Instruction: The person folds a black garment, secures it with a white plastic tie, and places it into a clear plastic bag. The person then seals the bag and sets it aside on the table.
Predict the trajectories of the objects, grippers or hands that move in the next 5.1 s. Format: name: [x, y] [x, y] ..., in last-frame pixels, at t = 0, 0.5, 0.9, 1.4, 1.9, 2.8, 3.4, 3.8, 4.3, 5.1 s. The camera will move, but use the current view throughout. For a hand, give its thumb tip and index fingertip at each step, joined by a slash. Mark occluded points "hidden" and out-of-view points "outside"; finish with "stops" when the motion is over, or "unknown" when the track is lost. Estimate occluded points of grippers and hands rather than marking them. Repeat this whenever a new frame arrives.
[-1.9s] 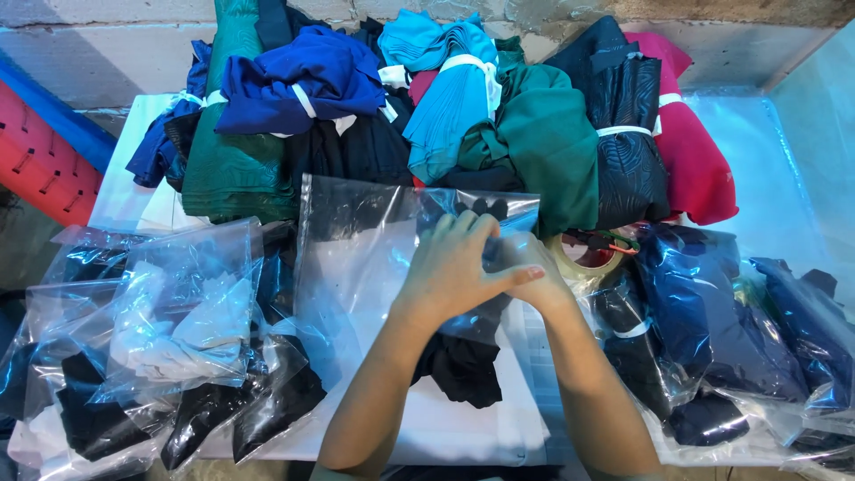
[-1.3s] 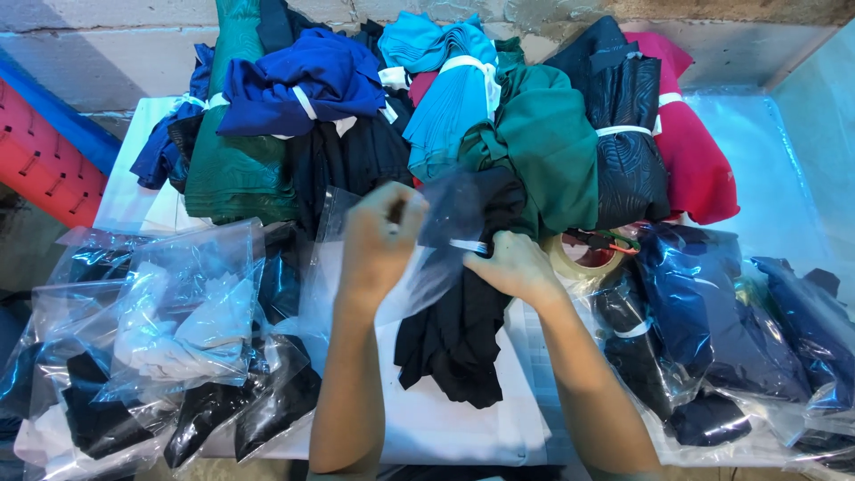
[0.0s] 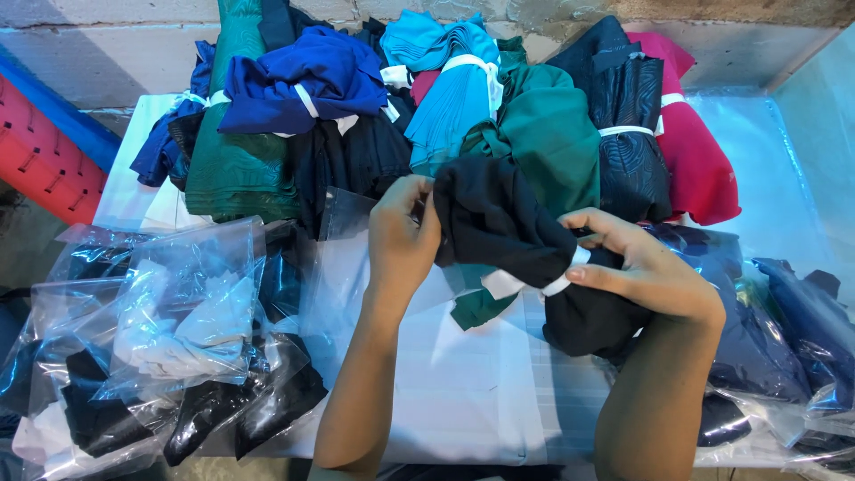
black garment bundle with white tie: [534, 251] [529, 284] [512, 278] [446, 260] [483, 229] [489, 215] [496, 227] [510, 200] [472, 252] [484, 258]
clear plastic bag: [367, 261] [381, 261] [392, 260] [420, 241] [435, 207] [474, 161] [485, 187] [500, 174] [473, 201] [490, 206]
left hand: [435, 190]/[446, 194] [443, 198]/[451, 202] [505, 230]/[510, 233] [548, 260]/[556, 255] [382, 228]/[347, 209] [442, 193]/[477, 171] [404, 196]/[501, 179] [479, 222]/[498, 192] [416, 160]/[459, 167] [446, 166]/[434, 144]
right hand: [569, 274]/[549, 230] [556, 305]/[525, 261] [518, 276]/[513, 225] [492, 276]/[489, 259] [527, 217]/[520, 184] [481, 233]/[502, 163] [494, 255]/[493, 205] [522, 190]/[563, 168] [482, 245]/[492, 205] [485, 241]/[492, 201]

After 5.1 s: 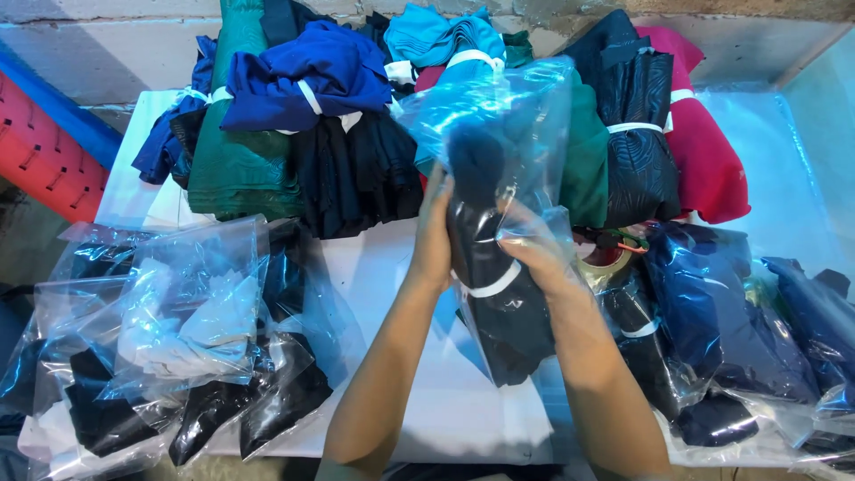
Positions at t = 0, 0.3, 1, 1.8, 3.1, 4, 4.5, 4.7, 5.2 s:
black garment bundle with white tie: [492, 261] [510, 221] [510, 189] [477, 184] [487, 183] [475, 219] [430, 240] [433, 243] [437, 231]
clear plastic bag: [497, 207] [510, 188] [523, 195] [499, 188] [511, 197] [482, 224] [457, 240] [460, 242] [490, 236]
left hand: [453, 166]/[440, 144] [476, 192]/[442, 146] [512, 200]/[467, 172] [477, 184]/[414, 175] [518, 200]/[432, 185] [388, 200]/[351, 221] [556, 242]/[550, 215] [563, 246]/[568, 233] [534, 243]/[537, 188]
right hand: [491, 242]/[498, 201] [537, 218]/[540, 184] [519, 204]/[533, 165] [515, 197]/[499, 187] [542, 187]/[554, 187] [537, 238]/[531, 208] [518, 262]/[514, 228] [507, 256]/[501, 224] [500, 252]/[495, 219]

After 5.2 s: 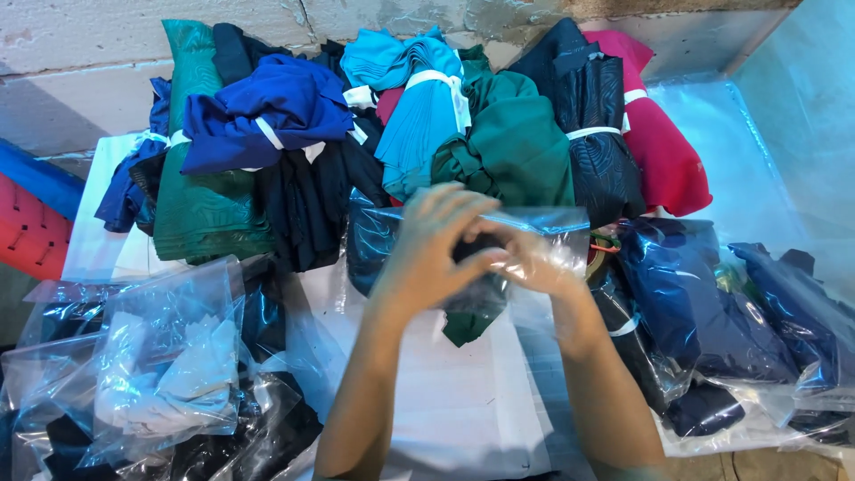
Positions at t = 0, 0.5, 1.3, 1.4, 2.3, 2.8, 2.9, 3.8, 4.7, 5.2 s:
black garment bundle with white tie: [407, 254] [453, 263] [494, 243] [497, 244] [482, 226] [482, 219] [478, 213] [461, 248] [469, 264] [469, 275]
clear plastic bag: [461, 254] [475, 254] [495, 186] [500, 189] [491, 183] [484, 166] [482, 164] [469, 211] [470, 228] [475, 245]
left hand: [503, 259]/[499, 203] [487, 282]/[470, 225] [482, 216]/[455, 191] [485, 228]/[468, 196] [472, 216]/[458, 192] [466, 236]/[441, 180] [456, 227]/[433, 175] [419, 199]/[434, 188] [420, 197]/[431, 189] [405, 191]/[422, 177]
right hand: [474, 267]/[465, 234] [482, 255]/[492, 217] [498, 222]/[512, 173] [500, 229]/[512, 179] [541, 206]/[528, 156] [512, 231]/[534, 143] [513, 231]/[526, 151] [504, 198]/[494, 203] [521, 191]/[513, 188] [528, 190]/[520, 176]

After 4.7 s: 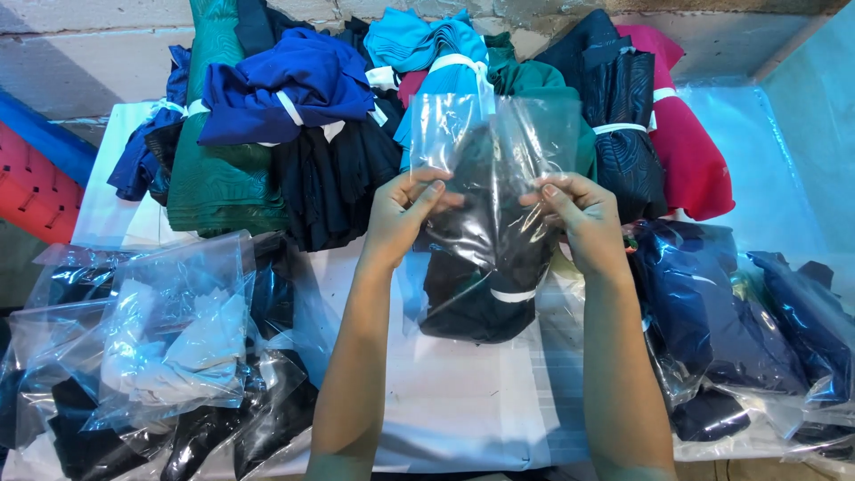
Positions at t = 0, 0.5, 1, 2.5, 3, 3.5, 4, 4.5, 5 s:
black garment bundle with white tie: [485, 254] [484, 265] [487, 276] [482, 281] [484, 292] [457, 353] [449, 368] [447, 353] [465, 328]
clear plastic bag: [489, 218] [492, 235] [489, 259] [488, 263] [485, 275] [459, 339] [449, 354] [451, 340] [465, 315]
loose dark green garment: [541, 123] [541, 123] [541, 123] [541, 123] [541, 123] [541, 123] [533, 161] [517, 131] [521, 142]
left hand: [441, 182]/[451, 175] [425, 176]/[443, 162] [425, 196]/[441, 181] [428, 211]/[452, 185] [506, 239]/[517, 230] [483, 280]/[488, 286] [456, 304]/[457, 290] [462, 292]/[464, 254] [492, 267]/[488, 242]
right hand: [545, 182]/[536, 179] [550, 182]/[543, 168] [560, 191]/[555, 178] [560, 208]/[558, 180] [550, 213]/[540, 187] [535, 241]/[523, 235] [489, 239]/[503, 240] [530, 88]/[550, 128] [502, 238]/[528, 249]

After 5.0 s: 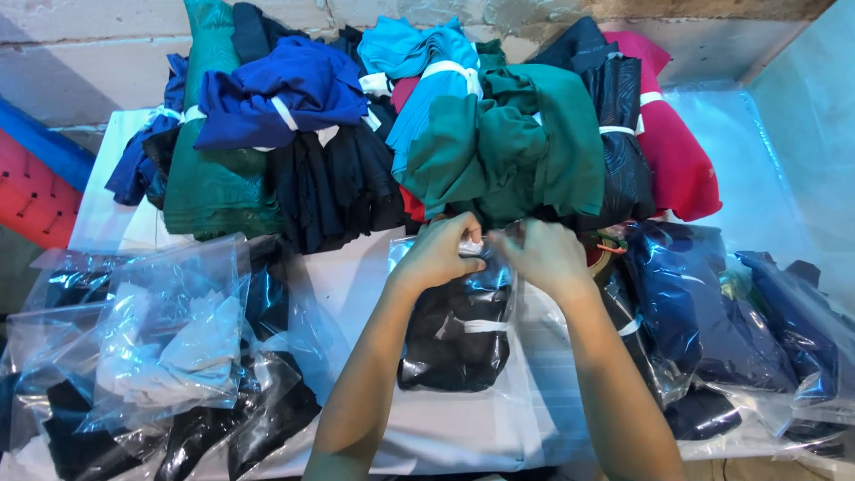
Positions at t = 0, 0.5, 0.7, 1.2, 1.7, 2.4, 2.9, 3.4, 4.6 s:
black garment bundle with white tie: [457, 327] [463, 327] [469, 322] [469, 319] [472, 320] [469, 320] [471, 322] stops
clear plastic bag: [457, 314] [462, 319] [469, 313] [469, 311] [472, 312] [469, 312] [471, 314] stops
left hand: [483, 266]/[479, 242] [448, 249]/[445, 233] [468, 260]/[469, 239] [466, 255]/[471, 236] [468, 254]/[470, 236] [465, 256]/[466, 243] [467, 260]/[468, 234] [469, 259]/[458, 235] [476, 261]/[470, 239]
right hand: [492, 238]/[519, 249] [492, 247]/[498, 227] [475, 253]/[476, 232] [474, 246]/[477, 232] [479, 246]/[474, 229] [478, 248]/[474, 239] [461, 254]/[489, 236] [461, 257]/[497, 240] [466, 258]/[494, 243]

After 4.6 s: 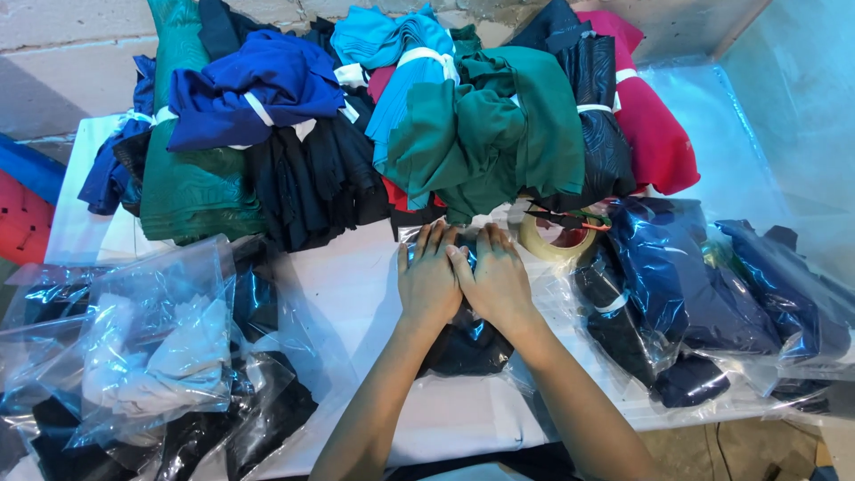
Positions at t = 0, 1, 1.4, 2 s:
right hand: [451, 245]/[479, 229] [522, 226]/[520, 225] [523, 222]/[520, 215] [517, 222]/[504, 236]

